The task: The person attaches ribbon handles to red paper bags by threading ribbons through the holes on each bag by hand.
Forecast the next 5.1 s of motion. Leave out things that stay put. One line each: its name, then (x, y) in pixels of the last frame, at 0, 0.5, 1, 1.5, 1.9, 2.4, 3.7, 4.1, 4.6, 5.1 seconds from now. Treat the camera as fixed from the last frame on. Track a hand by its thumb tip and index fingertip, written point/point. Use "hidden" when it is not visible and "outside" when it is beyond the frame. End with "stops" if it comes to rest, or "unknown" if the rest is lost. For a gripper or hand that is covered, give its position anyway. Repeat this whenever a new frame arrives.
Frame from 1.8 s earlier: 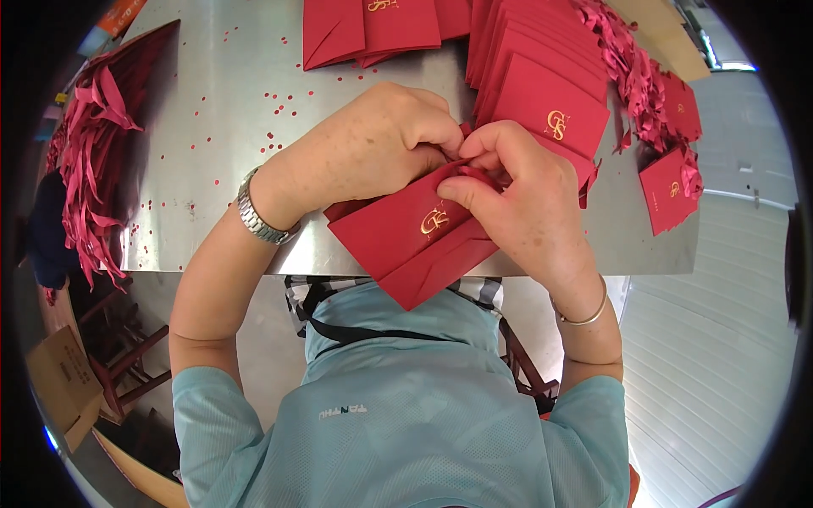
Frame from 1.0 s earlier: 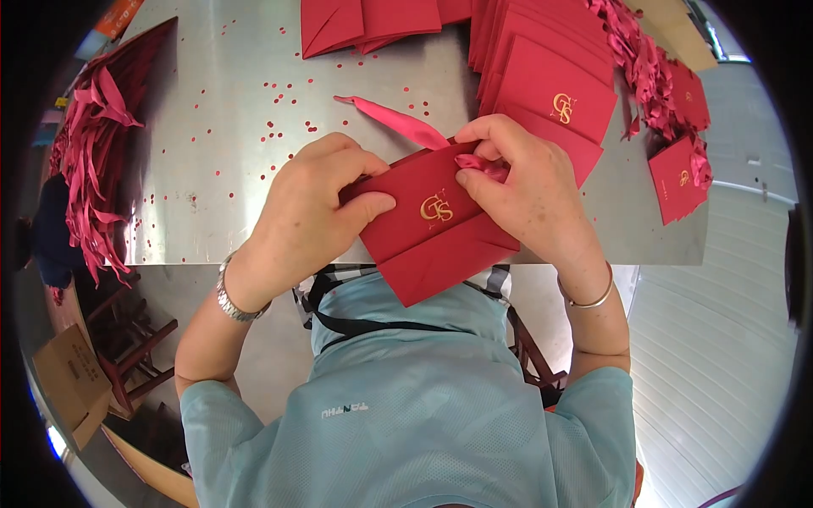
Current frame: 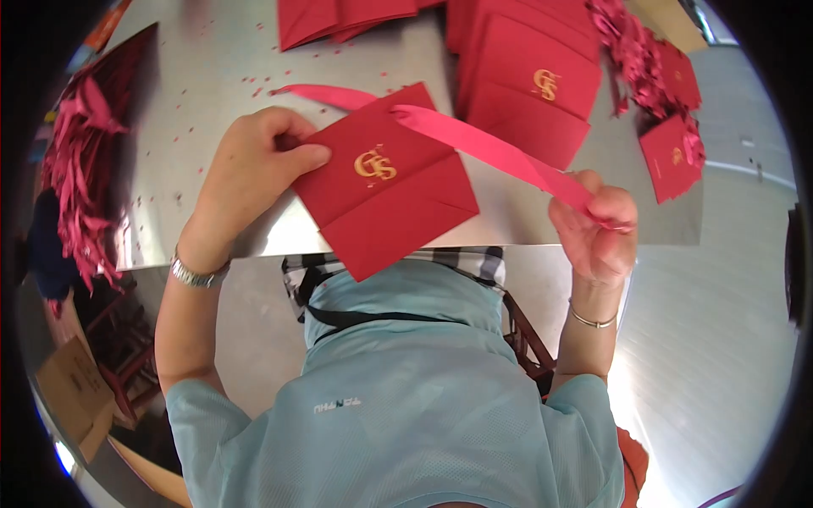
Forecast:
red paper bag with gold logo: (385, 182) (365, 211) (355, 213) (361, 213) (374, 207) (372, 178) (378, 182) (356, 195) (361, 200) (376, 183)
pink satin ribbon: (457, 135) (367, 120) (354, 117) (345, 111) (346, 86) (346, 65) (364, 140) (354, 146) (363, 161) (333, 143)
left hand: (319, 150)/(308, 147) (315, 168)/(319, 153) (304, 171)/(310, 163) (303, 174)/(319, 154) (310, 154)/(329, 141) (323, 142)/(340, 120) (251, 165)/(257, 162) (263, 177)/(269, 172) (247, 168)/(253, 163) (197, 121)/(202, 107)
right hand: (600, 243)/(593, 210) (359, 179)/(358, 178) (343, 179)/(356, 179) (338, 167)/(358, 172) (346, 159)/(364, 164) (351, 134)/(371, 120) (401, 221)/(417, 175) (370, 154)/(384, 166) (386, 171)/(375, 173) (368, 209)/(360, 212)

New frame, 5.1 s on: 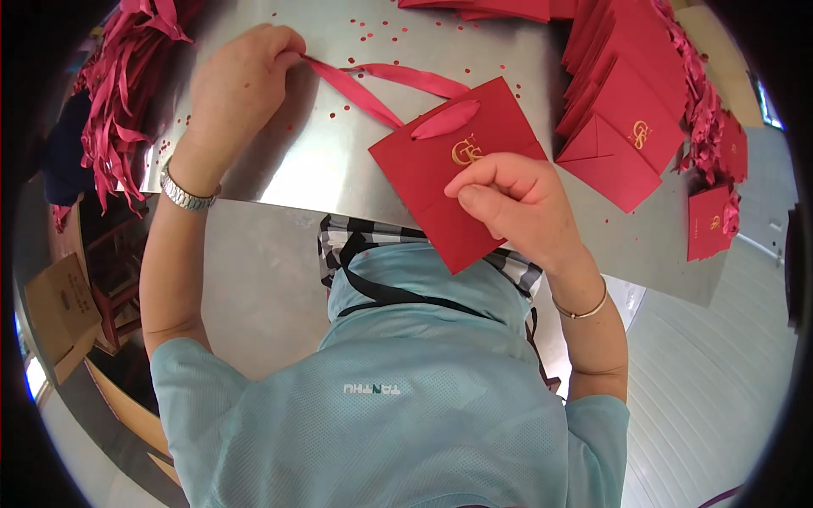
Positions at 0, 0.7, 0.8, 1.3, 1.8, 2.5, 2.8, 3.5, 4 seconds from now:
red paper bag with gold logo: (460, 169) (471, 174) (472, 175) (502, 71) (444, 142) (444, 146) stops
pink satin ribbon: (426, 117) (362, 64) (368, 43) outside (395, 34) (395, 17) (394, 18) stops
pink satin ribbon: hidden (709, 163) (709, 163) (691, 213) (618, 223) (605, 208) (604, 210) (516, 93) (504, 92)
left hand: (282, 51)/(291, 38) (471, 117)/(507, 89) (468, 114)/(504, 91) (355, 55)/(388, 20) (410, 92)/(400, 63) (441, 88)/(453, 78) (440, 89)/(451, 81) (443, 84)/(452, 78) (442, 88)/(453, 73)
right hand: (464, 196)/(453, 196) (690, 184)/(695, 171) (677, 175)/(679, 161) (722, 230)/(723, 216) (483, 127)/(478, 111) (479, 94)/(483, 88) (480, 85)/(486, 84) (480, 79)/(487, 76) (474, 77)/(480, 77)

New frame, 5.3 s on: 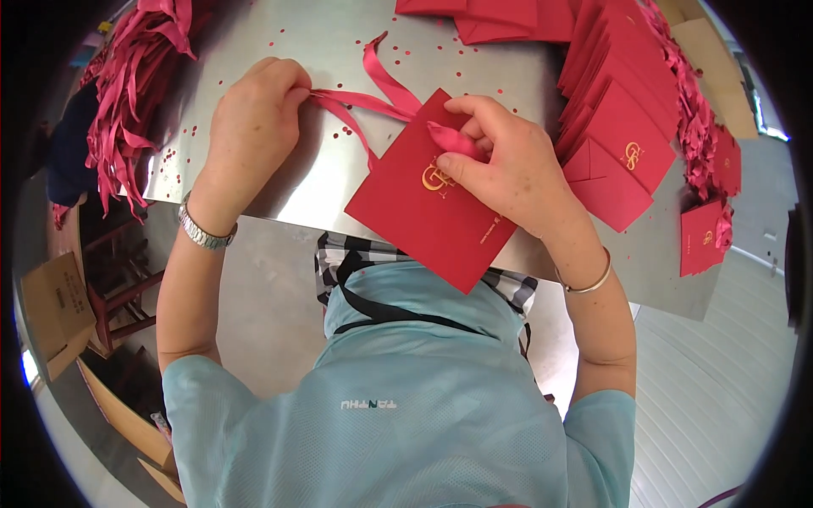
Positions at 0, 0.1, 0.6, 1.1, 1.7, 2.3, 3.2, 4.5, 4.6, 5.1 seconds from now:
red paper bag with gold logo: (438, 193) (439, 194) (452, 191) (452, 196) (438, 193) (430, 194) (424, 192) (420, 188) (421, 189) (410, 178)
pink satin ribbon: (387, 86) (391, 85) (399, 82) (428, 79) (446, 70) (431, 67) (418, 68) (410, 74) (412, 75) (399, 60)
pink satin ribbon: (447, 137) (453, 138) (476, 157) (524, 170) (476, 137) (466, 131) (458, 121) (451, 113) (453, 112) (439, 95)
left hand: (301, 92)/(305, 87) (286, 94)/(297, 81) (384, 196)/(374, 169) (380, 177)/(377, 151) (382, 158)/(386, 139) (376, 167)/(389, 152) (371, 171)/(384, 159) (369, 168)/(387, 160) (369, 169)/(386, 158) (374, 161)/(387, 146)
right hand: (448, 162)/(455, 113) (454, 160)/(455, 113) (529, 226)/(521, 164) (618, 337)/(622, 286) (427, 214)/(432, 161) (423, 178)/(424, 171) (421, 173)/(422, 166) (416, 169)/(417, 164) (416, 170)/(417, 165) (409, 155)/(409, 151)

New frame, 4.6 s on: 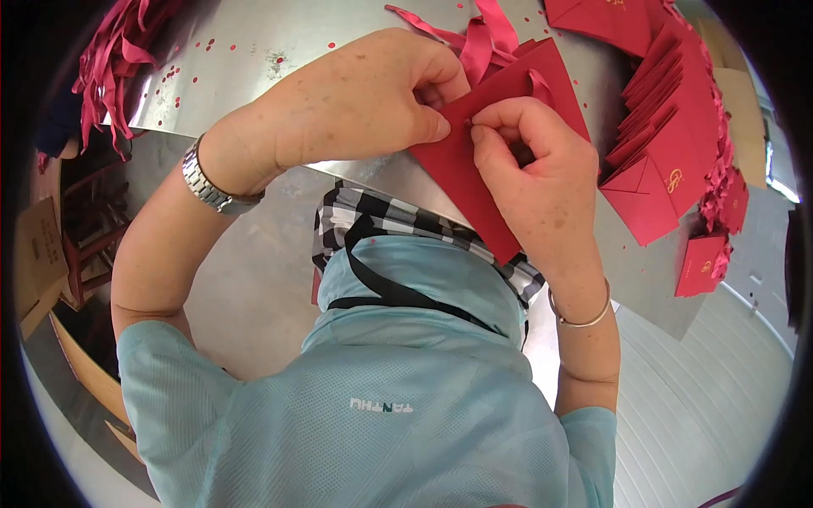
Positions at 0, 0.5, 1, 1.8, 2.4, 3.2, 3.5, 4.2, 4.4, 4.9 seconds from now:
red paper bag with gold logo: (480, 159) (470, 144) (509, 145) (480, 141) (533, 106) (516, 128) (492, 126) (498, 118) (532, 123) (723, 215)
pink satin ribbon: (492, 36) (480, 16) (473, 8) (464, 13) (465, 19) (438, 22) (417, 26) (429, 10) (486, 10) hidden
pink satin ribbon: (539, 86) (527, 65) (539, 77) (526, 64) (545, 78) (557, 142) (523, 127) (457, 82) (511, 81) (769, 199)
left hand: (425, 122)/(445, 115) (433, 115)/(448, 102) (458, 127)/(456, 114) (429, 116)/(440, 113) (450, 115)/(465, 121) (431, 119)/(419, 117) (357, 111)/(356, 100) (424, 164)/(393, 137) (439, 150)/(411, 128) (505, 62)/outside
right hand: (481, 136)/(484, 131) (477, 118)/(477, 113) (500, 122)/(504, 120) (470, 127)/(474, 109) (470, 133)/(484, 109) (561, 166)/(580, 139) (536, 170)/(556, 130) (528, 166)/(540, 134) (562, 171)/(601, 135) (732, 278)/(736, 267)

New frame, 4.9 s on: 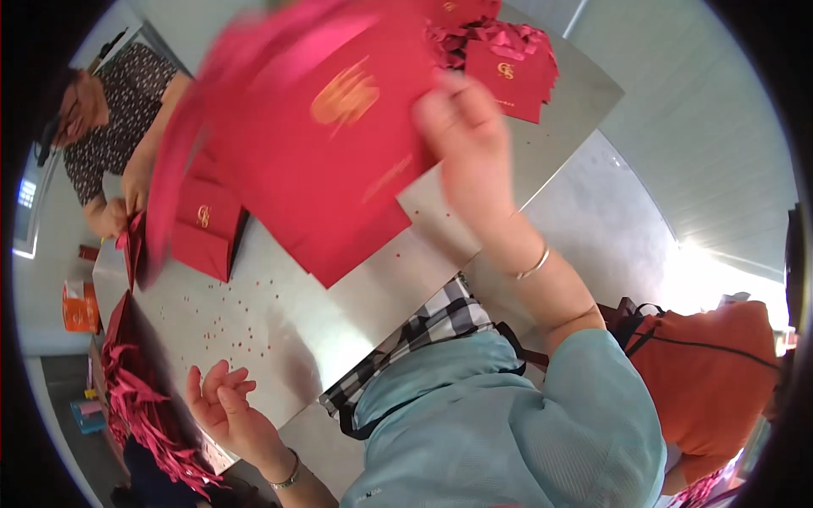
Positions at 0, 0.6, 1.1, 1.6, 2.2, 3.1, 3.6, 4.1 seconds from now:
red paper bag with gold logo: (340, 140) (501, 95) (494, 92) stops
red paper bag with gold logo: (375, 229) (375, 229) (334, 224) (324, 282) (324, 288) (336, 315) (337, 317) (344, 318)
pink satin ribbon: (210, 89) (514, 48) (509, 48) hidden hidden hidden hidden hidden
pink satin ribbon: (305, 51) (507, 59) (503, 59) hidden hidden hidden hidden hidden
pink satin ribbon: hidden hidden hidden (388, 83) (364, 189) (342, 223) (341, 224) (353, 213)
left hand: (218, 393)/(192, 370) (286, 330)/(277, 314) (310, 203)/(296, 170) (293, 283)/(274, 263) (289, 282)/(277, 259) (295, 282)/(302, 267) (298, 283)/(306, 267) (304, 284)/(302, 261)
right hand: (419, 109)/(417, 87) (526, 104)/(549, 93) (384, 86)/(379, 75) (384, 81)/(395, 79) (375, 224)/(349, 212) (311, 276)/(326, 272) stops

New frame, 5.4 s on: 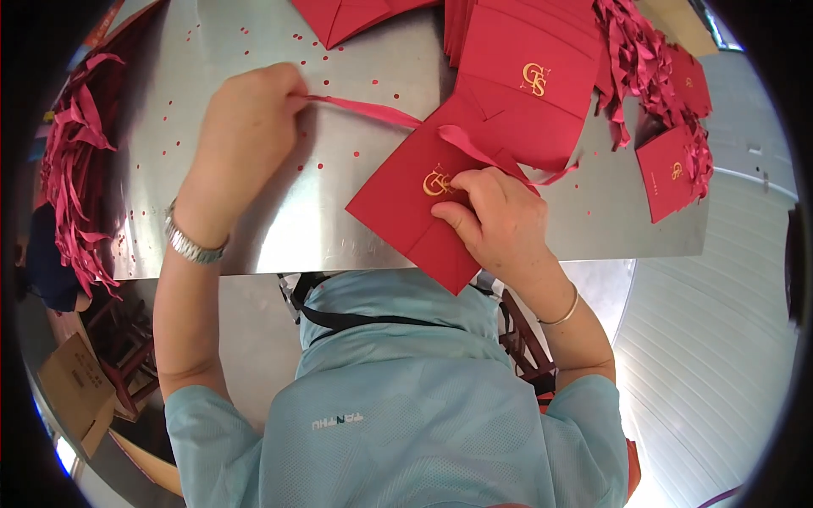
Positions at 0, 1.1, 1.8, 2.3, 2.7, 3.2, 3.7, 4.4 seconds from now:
red paper bag with gold logo: (432, 197) (450, 196) (442, 211) (431, 210) (425, 207) (432, 174) (413, 192) (418, 206)
pink satin ribbon: (455, 137) (438, 136) (457, 150) (437, 147) (436, 151) (431, 141) (421, 141) (420, 155)
left hand: (301, 98)/(309, 92) (365, 206)/(355, 181) (374, 191)/(365, 176) (373, 198)/(376, 185) (366, 204)/(373, 191) (359, 201)/(375, 190) (347, 209)/(354, 204) (323, 208)/(330, 205)
right hand: (433, 209)/(462, 189) (553, 155)/(564, 153) (425, 255)/(431, 239) (415, 222)/(424, 213) (404, 217)/(416, 218) (393, 212)/(413, 222) (389, 232)/(395, 224) (465, 231)/(470, 188)

